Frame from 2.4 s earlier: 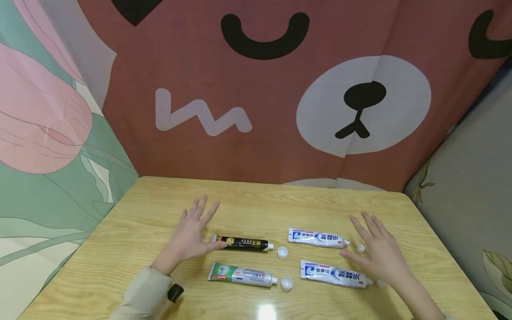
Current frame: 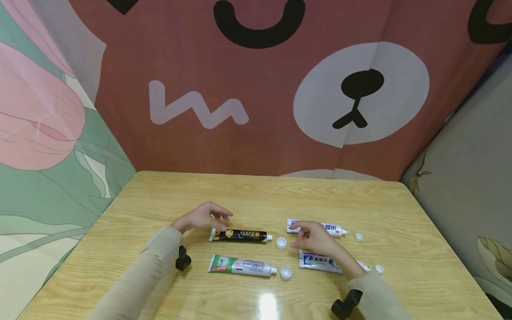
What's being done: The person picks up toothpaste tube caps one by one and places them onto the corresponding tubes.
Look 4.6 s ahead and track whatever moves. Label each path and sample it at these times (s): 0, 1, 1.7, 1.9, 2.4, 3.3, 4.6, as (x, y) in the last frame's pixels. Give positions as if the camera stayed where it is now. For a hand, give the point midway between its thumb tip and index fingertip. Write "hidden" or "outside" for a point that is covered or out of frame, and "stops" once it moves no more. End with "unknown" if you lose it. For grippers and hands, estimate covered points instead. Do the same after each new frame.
white toothpaste cap: (282, 243) (282, 243) (281, 242) (280, 241) (282, 238) (281, 234) (277, 231)
left hand: (231, 222) (236, 230) (236, 236) (235, 237) (236, 234) (236, 229) (241, 229)
right hand: (292, 238) (281, 245) (281, 248) (280, 247) (282, 243) (280, 236) (277, 233)

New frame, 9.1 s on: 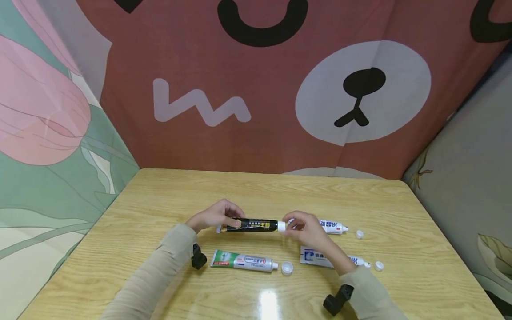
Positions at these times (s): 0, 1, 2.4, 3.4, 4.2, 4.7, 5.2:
left hand: (245, 223) (246, 223) (240, 216) (239, 241) (243, 255) (243, 260) (243, 263)
right hand: (285, 227) (283, 225) (287, 231) (297, 255) (292, 268) (287, 272) (285, 274)

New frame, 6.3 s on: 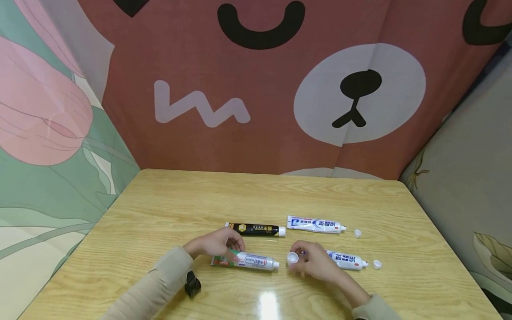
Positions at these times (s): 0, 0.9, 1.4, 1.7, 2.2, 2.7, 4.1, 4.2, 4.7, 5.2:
green and silver toothpaste tube: (245, 260) (247, 251) (249, 251) (250, 250) stops
white toothpaste cap: (293, 258) (289, 255) (288, 252) (286, 251) stops
left hand: (243, 259) (245, 249) (247, 249) (248, 248) (248, 248) (248, 249) (251, 246) stops
right hand: (291, 263) (288, 258) (285, 256) (284, 255) (284, 253) (284, 253) (282, 250) (283, 249) (286, 247) (290, 255)

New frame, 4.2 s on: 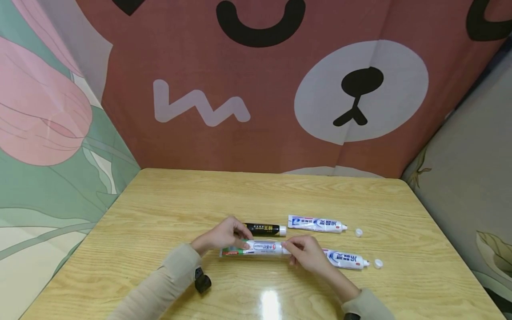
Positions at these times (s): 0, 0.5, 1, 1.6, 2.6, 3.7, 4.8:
right hand: (283, 248) (287, 246) (290, 254) (292, 250) (295, 252) stops

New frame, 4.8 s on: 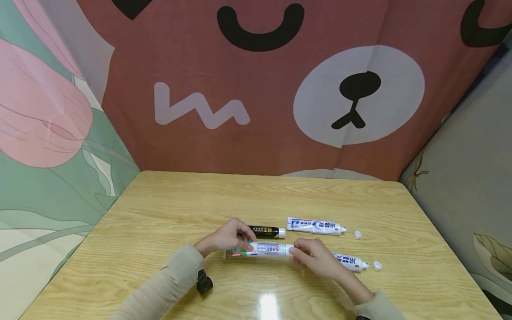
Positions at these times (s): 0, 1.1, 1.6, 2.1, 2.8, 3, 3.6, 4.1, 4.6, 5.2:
white toothpaste cap: (290, 251) (286, 257) (284, 260) (285, 255) (285, 255) (285, 255) (285, 255) (285, 255) hidden hidden
left hand: (256, 248) (255, 253) (253, 252) (255, 248) (289, 244) (298, 244) (315, 244) (327, 241) (330, 252) (328, 263)
right hand: (294, 256) (287, 263) (288, 263) (304, 257) (331, 253) (336, 251) (360, 244) (373, 259) (372, 266) (374, 258)

